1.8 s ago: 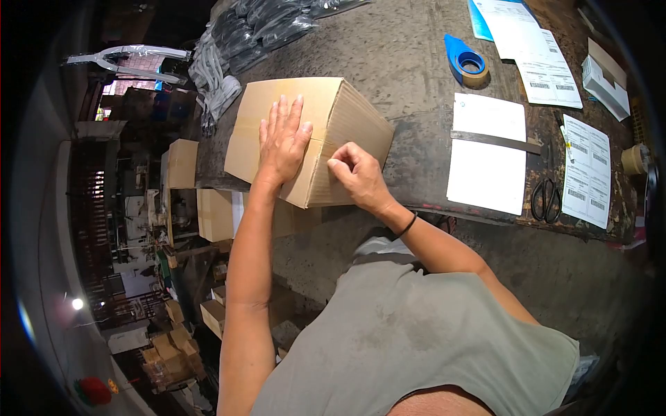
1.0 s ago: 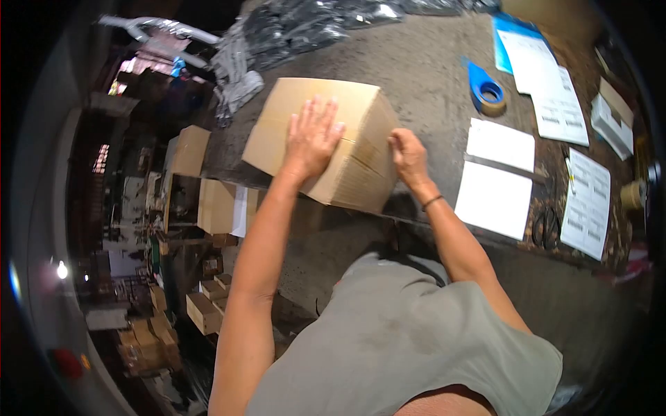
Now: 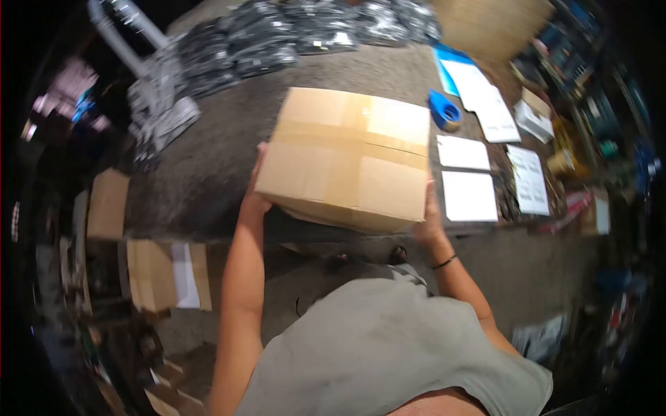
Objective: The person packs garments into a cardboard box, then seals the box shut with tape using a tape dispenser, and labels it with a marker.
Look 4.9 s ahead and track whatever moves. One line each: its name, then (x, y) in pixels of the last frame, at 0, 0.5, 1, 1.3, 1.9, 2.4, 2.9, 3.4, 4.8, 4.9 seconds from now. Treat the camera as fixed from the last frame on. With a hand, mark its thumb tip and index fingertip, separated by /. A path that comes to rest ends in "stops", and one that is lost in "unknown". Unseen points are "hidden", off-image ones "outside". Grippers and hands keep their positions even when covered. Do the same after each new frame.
taped cardboard box: (346, 161) (374, 132) (356, 127) (372, 136) (454, 124) (454, 124) (454, 124) (379, 132) (353, 96) (354, 96)
white marker with yellow band: (512, 164) (512, 164) (512, 164) (512, 164) (508, 160) (530, 161) (530, 217) (477, 171) (431, 40) (432, 42)
black marker cap: (511, 151) (511, 151) (511, 151) (511, 151) (505, 148) (522, 152) (526, 214) (306, 182) (277, 35) (279, 33)
left hand: (263, 146)/(282, 146) (268, 125)/(275, 119) (279, 96)/(280, 91) (325, 182)/(303, 163) (587, 228)/(601, 181) (582, 216)/(587, 198) (523, 232)/(513, 227) (323, 182)/(313, 181) (284, 35)/(303, 35) (286, 33)/(303, 34)
right hand: (429, 179)/(414, 163) (465, 129)/(436, 124) (415, 136)/(444, 127) (442, 113)/(436, 105) (510, 166)/(516, 163) (531, 166)/(534, 165) (534, 214)/(531, 205) (472, 166)/(468, 147) (421, 26)/(431, 17) (418, 27)/(432, 16)

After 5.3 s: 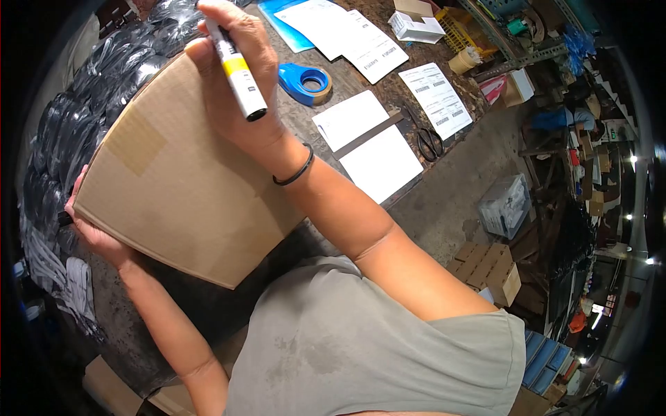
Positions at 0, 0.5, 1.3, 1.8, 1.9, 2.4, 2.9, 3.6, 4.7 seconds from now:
taped cardboard box: (187, 177) (189, 167) (214, 163) (223, 152) (223, 150) (222, 170) (249, 214) stops
white marker with yellow band: (236, 69) (238, 60) (158, 172) (198, 112) (194, 94) (161, 192) (299, 351) (337, 351) (410, 291)
black marker cap: (65, 218) (59, 223) (66, 219) (86, 188) (80, 188) (129, 224) (248, 347) hidden hidden
left hand: (70, 207)/(84, 173) (71, 200)/(85, 165) (81, 193)/(92, 180) (86, 187)/(97, 170) (77, 185)/(90, 169) (134, 225)/(136, 216) (259, 346)/(244, 333) outside/(305, 406) (255, 385)/(223, 371)
right hand: (191, 49)/(210, 6) (197, 38)/(207, 3) (113, 201)/(104, 180) (154, 151)/(152, 129) (151, 125)/(154, 101) (124, 203)/(103, 171) (266, 364)/(255, 348) (314, 374)/(307, 355) (402, 288)/(406, 283)

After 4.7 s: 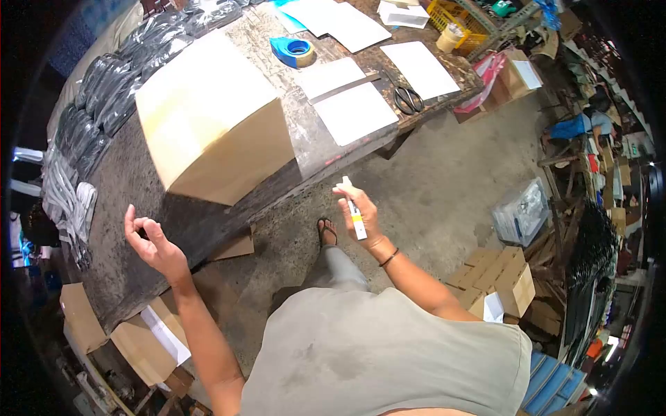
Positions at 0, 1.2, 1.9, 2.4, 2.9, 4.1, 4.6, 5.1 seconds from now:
taped cardboard box: (213, 120) (209, 93) (212, 79) (217, 77) hidden (218, 78) stops
white marker with yellow band: (354, 209) (248, 14) (155, 46) (149, 49) (150, 50) (155, 44) (157, 40) (160, 39)
left hand: (146, 220)/(134, 207) (117, 103)/(139, 88) (120, 69)/(136, 62) (119, 67)/(135, 61) unknown
right hand: (341, 200)/(341, 187) (224, 8)/outside (142, 63)/(141, 49) (138, 60)/(137, 50) (139, 60)/(138, 51) (145, 56)/(142, 47) (148, 52)/(142, 43) (150, 50)/(146, 41)

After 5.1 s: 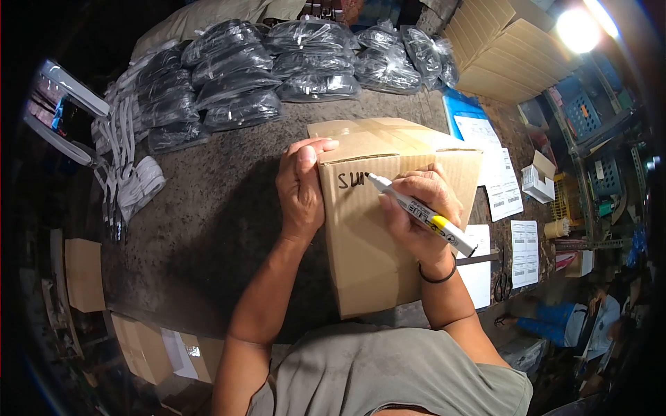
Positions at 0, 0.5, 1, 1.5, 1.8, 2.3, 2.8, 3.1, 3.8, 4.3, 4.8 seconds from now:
taped cardboard box: (393, 212) (393, 211) (394, 210) (395, 211) (395, 210) (396, 210) (396, 210) (397, 210) (385, 207) (357, 203) (350, 202)
white marker with yellow band: (423, 213) (425, 216) (428, 213) (438, 209) (434, 206) (436, 208) (439, 210) (445, 205) (457, 191) (447, 223) (451, 232)
right hand: (386, 194)/(399, 187) (389, 197)/(398, 189) (393, 187)/(406, 185) (400, 189)/(415, 182) (398, 187)/(412, 179) (402, 187)/(414, 181) (406, 187)/(417, 182) (410, 186)/(426, 181) (421, 183)/(438, 166) (432, 201)/(462, 194) (445, 208)/(466, 206)

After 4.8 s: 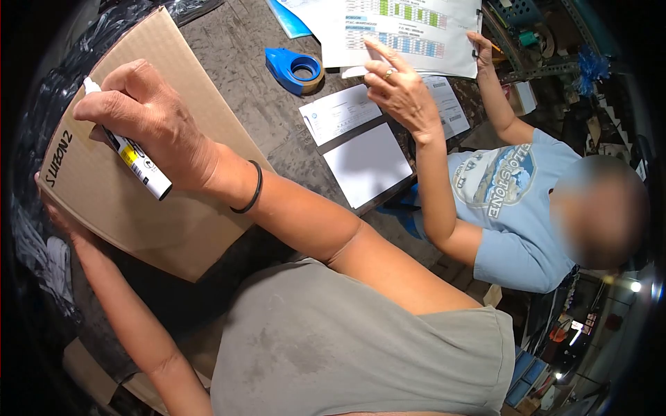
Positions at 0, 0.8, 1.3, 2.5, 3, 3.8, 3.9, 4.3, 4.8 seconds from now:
taped cardboard box: (154, 156) (153, 154) (157, 150) (156, 147) (155, 145) (156, 144) (156, 143) (154, 143) (160, 138)
white marker with yellow band: (127, 144) (132, 126) (128, 119) (131, 116) (128, 113) (124, 120) (123, 119) (121, 112) (126, 96)
left hand: (45, 184)/(53, 168) (48, 174)/(61, 159) (45, 172)/(59, 149) (47, 161)/(66, 133) (47, 159)/(67, 131) (46, 159)/(66, 131) (46, 159)/(66, 131) (48, 157)/(67, 129) (45, 151)/(61, 128)
right hand: (102, 127)/(82, 119) (107, 111)/(87, 99) (112, 115)/(83, 97) (115, 120)/(86, 94) (116, 112)/(83, 90) (108, 123)/(82, 97) (110, 118)/(82, 88) (106, 116)/(80, 88) (112, 97)/(86, 71)

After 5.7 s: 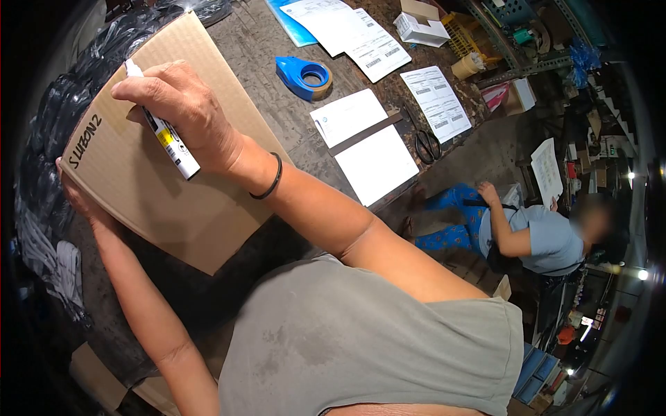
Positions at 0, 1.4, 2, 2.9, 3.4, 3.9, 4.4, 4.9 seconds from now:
taped cardboard box: (177, 151) (175, 156) (178, 171) (170, 160) stops
white marker with yellow band: (162, 125) (196, 110) (177, 92) (171, 109) (180, 106) (178, 106) (180, 105) (184, 94)
left hand: (66, 165)/(72, 153) (71, 163)/(84, 140) (68, 173)/(89, 150) (71, 178)/(91, 153) stops
right hand: (137, 118)/(119, 94) (159, 110)/(142, 80) (142, 117)/(144, 87) (144, 121)/(141, 106) (149, 118)/(148, 99) (148, 118)/(144, 102) (147, 115)/(147, 98) (153, 110)/(150, 92)

